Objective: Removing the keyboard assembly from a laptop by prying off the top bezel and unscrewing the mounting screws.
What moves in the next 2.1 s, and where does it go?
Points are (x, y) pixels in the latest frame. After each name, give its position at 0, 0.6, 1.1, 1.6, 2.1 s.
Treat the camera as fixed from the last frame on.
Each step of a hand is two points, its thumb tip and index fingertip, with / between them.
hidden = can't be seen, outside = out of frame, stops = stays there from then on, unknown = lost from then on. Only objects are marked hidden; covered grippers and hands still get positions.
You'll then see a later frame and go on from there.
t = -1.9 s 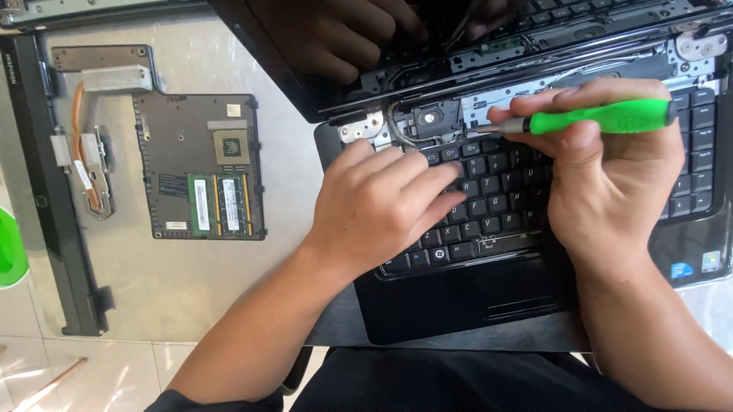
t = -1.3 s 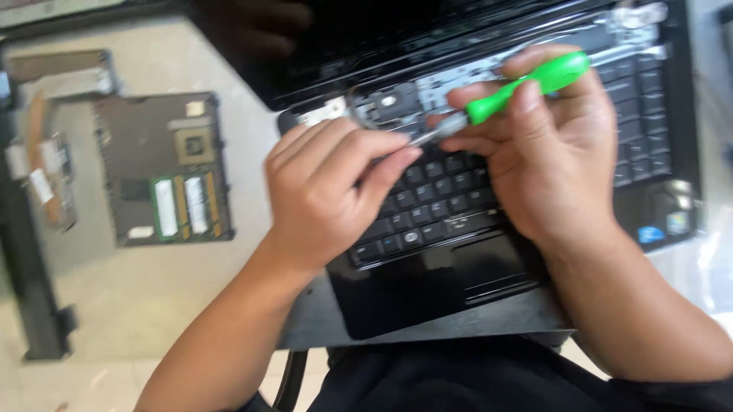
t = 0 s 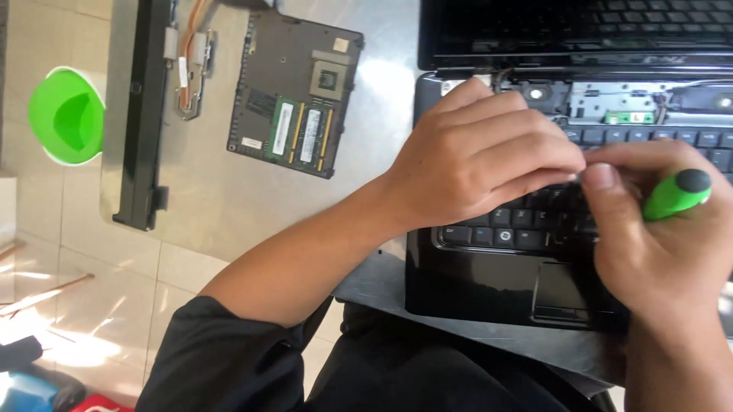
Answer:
green-handled screwdriver: (670, 199) (662, 193) outside outside outside
tiny screw: (578, 174) (559, 171) hidden hidden hidden
left hand: (575, 165)/(572, 160) (562, 184)/(570, 94) (550, 190)/(576, 118) (565, 189)/(582, 168) (527, 179)/(556, 157)
right hand: (593, 160)/(591, 161) (578, 181)/(575, 172) outside unknown

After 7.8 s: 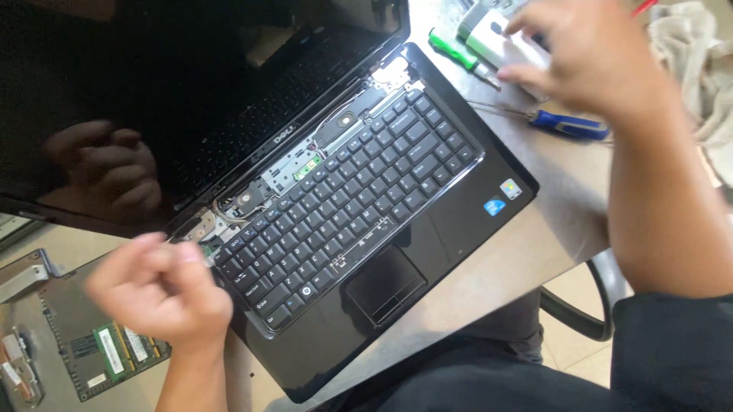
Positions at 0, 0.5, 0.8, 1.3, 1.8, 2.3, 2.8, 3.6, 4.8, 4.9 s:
blue-handled screwdriver: (545, 119) (545, 119) (545, 119) (545, 119) (545, 119) (533, 145) (519, 167) (514, 131) (233, 135) (200, 135)
white cleaning brush tool: (502, 44) (521, 59) outside outside outside hidden hidden hidden hidden hidden
black Dell laptop: (304, 177) (304, 177) (297, 181) (290, 182) (291, 187) (307, 182) (320, 190) (320, 181) (311, 184) (311, 184)
left hand: (183, 249)/(152, 243) (137, 229)/(72, 231) (142, 226)/(74, 227) (163, 224)/(115, 223) (162, 223)/(113, 222) (92, 222)/(112, 181) (76, 241)/(110, 188) (79, 233)/(113, 176) (180, 213)/(177, 192) (176, 208)/(167, 182)

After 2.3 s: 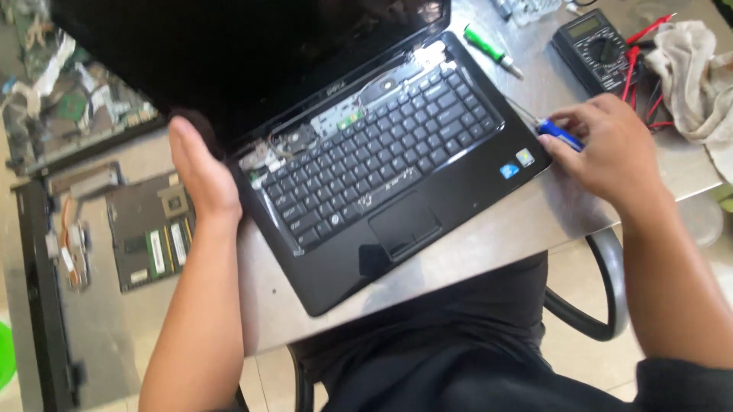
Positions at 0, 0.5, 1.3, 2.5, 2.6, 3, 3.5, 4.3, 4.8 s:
blue-handled screwdriver: (550, 129) (533, 138) (531, 109) (301, 63) (277, 58) (334, 26) (321, 58) (320, 60) (307, 67)
left hand: (182, 123)/(197, 102) (170, 131)/(193, 109) (175, 123)/(200, 96) (253, 120)/(256, 99) (251, 115)/(250, 91) (273, 120)/(276, 107) (324, 153)/(308, 139) (351, 169)/(329, 147) (266, 100)/(270, 89)
right hand: (547, 139)/(557, 124) (539, 143)/(533, 146) (530, 116)/(515, 108) unknown

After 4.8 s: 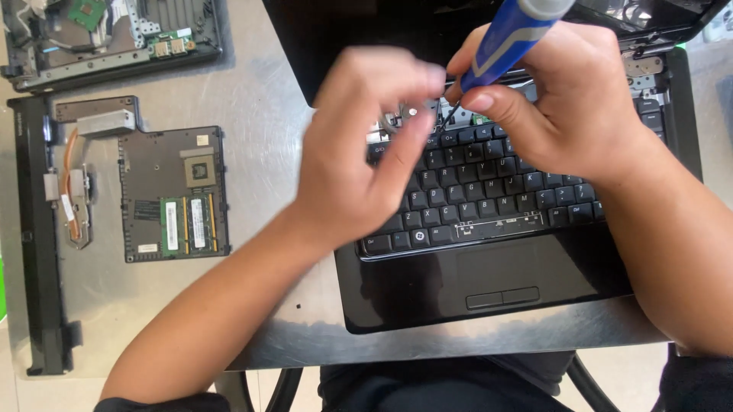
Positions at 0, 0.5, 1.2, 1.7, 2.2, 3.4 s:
blue-handled screwdriver: (493, 59) (501, 35) (382, 45) (464, 29) (547, 13) (494, 41)
left hand: (429, 114)/(440, 95) (266, 36)/outside (292, 62)/(319, 67) (285, 55)/(305, 67) (292, 61)/(255, 26) (316, 60)/(264, 27)
right hand: (470, 91)/(462, 64) (474, 77)/(470, 36) (373, 62)/(381, 32) unknown

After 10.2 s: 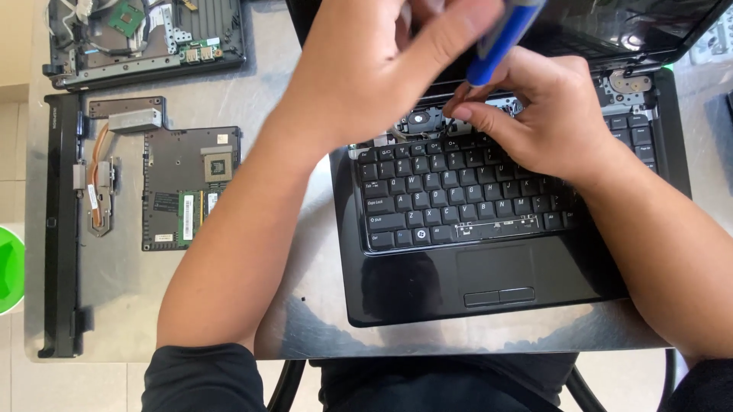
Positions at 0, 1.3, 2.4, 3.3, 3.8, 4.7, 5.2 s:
blue-handled screwdriver: (490, 55) outside outside outside outside (693, 60) (690, 47)
left hand: (479, 10)/(461, 28) (477, 131)/(470, 130) outside outside (604, 214)/(632, 168) (562, 193)/(579, 173) outside
right hand: (453, 110)/(476, 100) outside outside outside outside (626, 87)/(661, 87) (621, 87)/(635, 92)

